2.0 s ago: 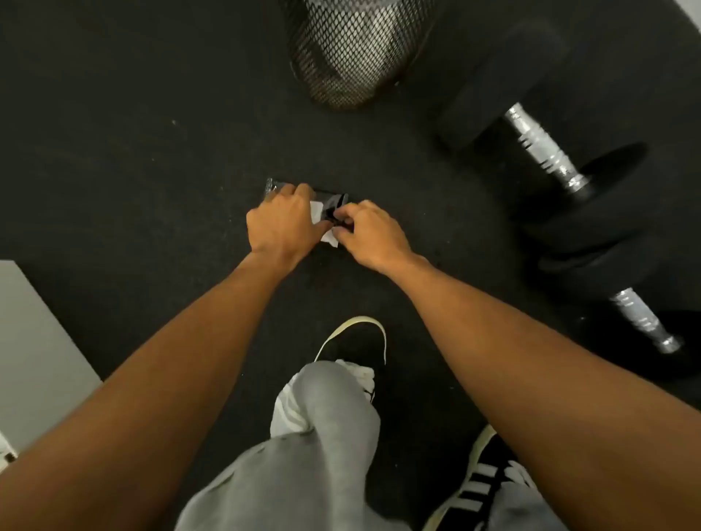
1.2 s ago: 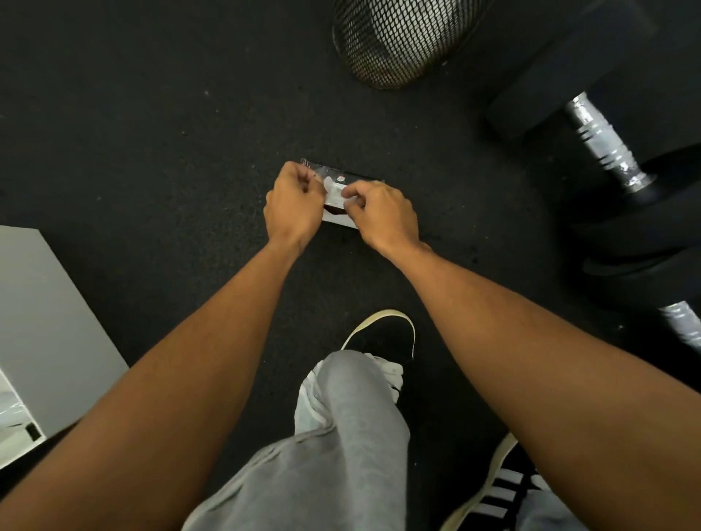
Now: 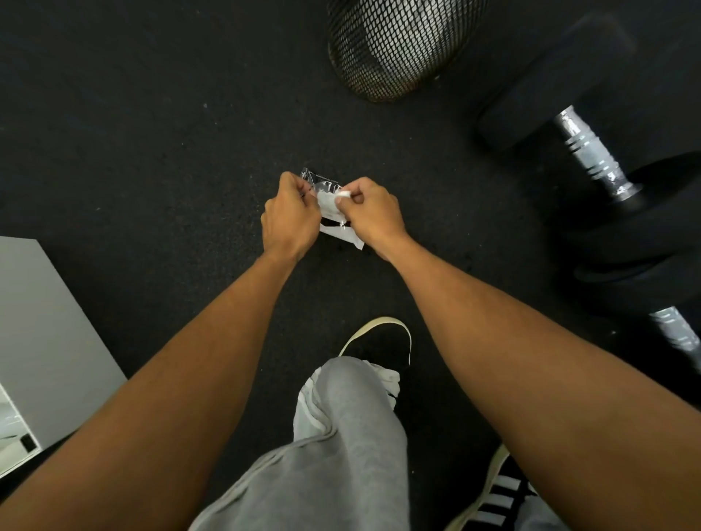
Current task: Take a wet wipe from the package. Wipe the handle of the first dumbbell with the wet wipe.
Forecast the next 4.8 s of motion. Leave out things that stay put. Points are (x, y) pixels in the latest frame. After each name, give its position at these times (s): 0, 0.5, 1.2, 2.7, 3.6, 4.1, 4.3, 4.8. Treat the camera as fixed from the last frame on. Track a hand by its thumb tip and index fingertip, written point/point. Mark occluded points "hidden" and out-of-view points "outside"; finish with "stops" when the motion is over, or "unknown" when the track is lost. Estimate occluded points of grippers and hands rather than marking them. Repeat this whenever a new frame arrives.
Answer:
white wet wipe: (333, 205) (361, 206) (470, 180) (646, 149) (633, 99) (591, 118) stops
black and white wet wipe package: (332, 210) (338, 220) (513, 189) stops
left hand: (308, 192)/(306, 191) (330, 183)/(340, 170) (460, 170)/(467, 148) (649, 153)/(655, 129) (621, 97)/(615, 89) (561, 141)/(577, 129) (565, 143)/(582, 120) (570, 138)/(592, 112)
right hand: (339, 198)/(340, 194) (374, 184)/(367, 177) (500, 160)/(487, 153) (680, 158)/(665, 144) (619, 227)/(696, 172) (603, 235)/outside (596, 238)/outside (596, 239)/outside

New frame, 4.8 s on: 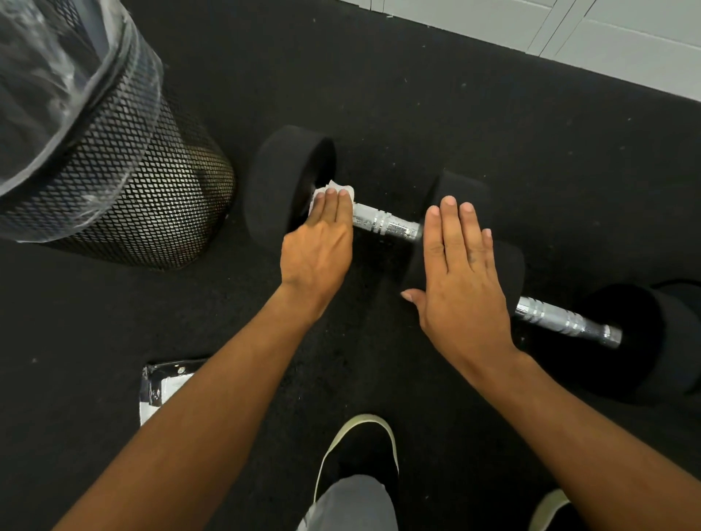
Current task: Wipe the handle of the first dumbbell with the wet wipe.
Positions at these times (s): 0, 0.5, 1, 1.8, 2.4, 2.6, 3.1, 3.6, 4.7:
white wet wipe: (333, 196) (330, 210) (332, 200) (337, 194) (336, 213) (340, 206) (345, 200) (342, 213) (357, 209)
left hand: (330, 222)/(337, 189) (319, 254)/(331, 215) (326, 237)/(335, 204) (334, 217)/(342, 189) (331, 249)/(340, 217) (331, 241)/(343, 206) (334, 238)/(349, 201) (336, 248)/(349, 214) (346, 241)/(361, 207)

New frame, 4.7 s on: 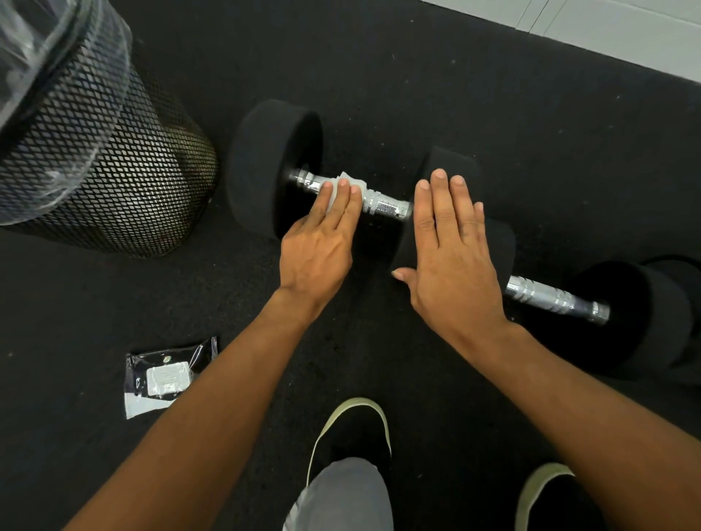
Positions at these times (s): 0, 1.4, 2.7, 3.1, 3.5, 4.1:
white wet wipe: (345, 189) (354, 187) (360, 187) (356, 201) (356, 205) (365, 189)
left hand: (335, 223)/(349, 187) (347, 210)/(362, 179) (352, 214)/(369, 179) (349, 237)/(366, 202) (354, 237)/(367, 202) (359, 213)/(377, 181)

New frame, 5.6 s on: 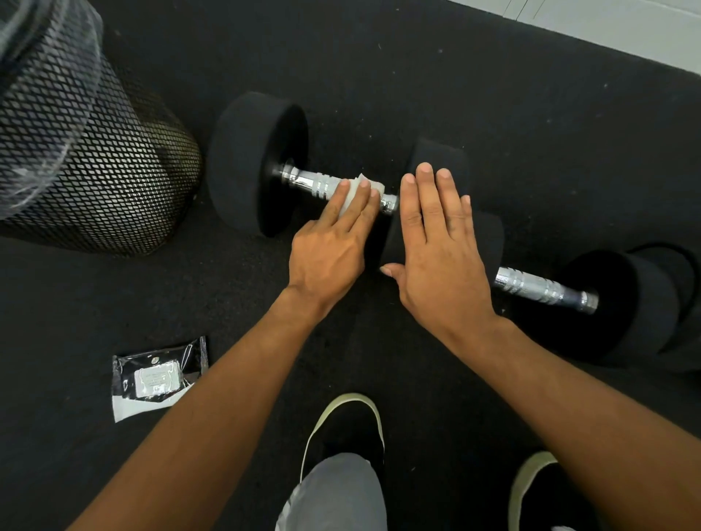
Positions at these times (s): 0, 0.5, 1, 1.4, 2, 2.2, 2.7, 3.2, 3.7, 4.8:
white wet wipe: (361, 193) (357, 208) (367, 188) (359, 205) (369, 187) (370, 189) (357, 224) (369, 158) (391, 187) (363, 224)
left hand: (349, 225)/(370, 191) (351, 239)/(367, 205) (356, 214)/(373, 181) (353, 236)/(374, 204) (367, 213)/(381, 181) (369, 218)/(381, 184) (359, 249)/(372, 217) (351, 147)/(363, 127) (383, 185)/(401, 118) (352, 209)/(349, 201)

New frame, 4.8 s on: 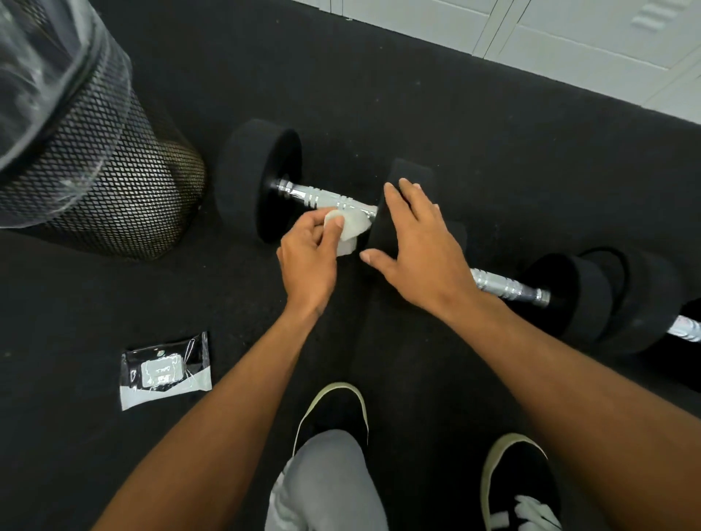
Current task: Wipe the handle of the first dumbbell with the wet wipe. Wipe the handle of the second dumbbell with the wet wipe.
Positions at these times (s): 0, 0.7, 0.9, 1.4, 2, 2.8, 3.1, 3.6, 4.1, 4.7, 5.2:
white wet wipe: (347, 228) (409, 210) (452, 202) (602, 215) (633, 232) (569, 261) (522, 281) (477, 270) (469, 276) (464, 259) (466, 277)
left hand: (338, 215)/(336, 209) (419, 184)/(398, 198) (456, 210)/(443, 189) (555, 216)/(597, 180) (611, 233)/(574, 176) (517, 285)/(557, 180) (457, 298)/(465, 250) (447, 303)/(456, 253) (451, 297)/(452, 250) stops
right hand: (365, 250)/(391, 180) (447, 209)/(432, 189) (503, 208)/(476, 187) (670, 241)/(665, 201) (697, 256)/(673, 244) (583, 270)/(573, 254) (533, 280)/(527, 264) (492, 279)/(483, 268) (458, 319)/(462, 277) (454, 294)/(461, 247) (443, 331)/(458, 282)

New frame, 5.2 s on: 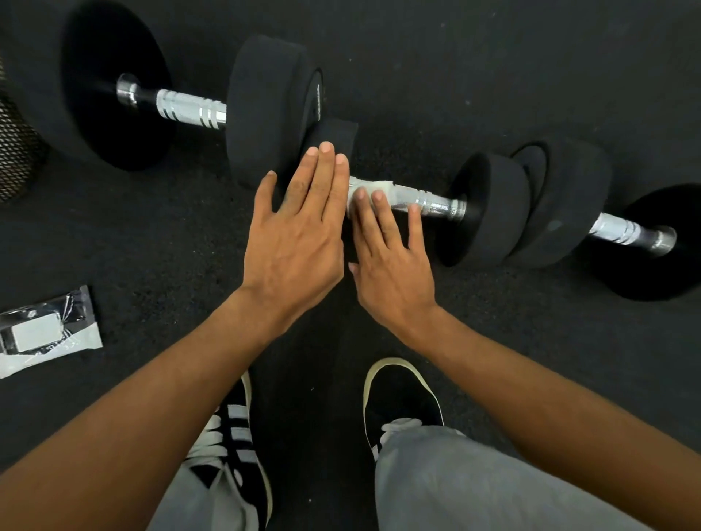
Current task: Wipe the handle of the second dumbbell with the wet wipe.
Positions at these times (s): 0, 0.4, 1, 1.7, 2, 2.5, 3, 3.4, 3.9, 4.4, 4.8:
white wet wipe: (371, 194) (371, 192) (380, 192) (374, 180) (391, 194) (397, 199) (397, 190) (402, 190) (401, 205) (402, 186) (406, 189)
right hand: (353, 260)/(360, 199) (342, 256)/(364, 195) (358, 260)/(376, 196) (361, 227)/(381, 160) (376, 259)/(391, 191) (379, 276)/(391, 210) (348, 250)/(395, 188) (359, 258)/(397, 191) (365, 282)/(400, 219) (356, 242)/(408, 180) (364, 260)/(409, 194)

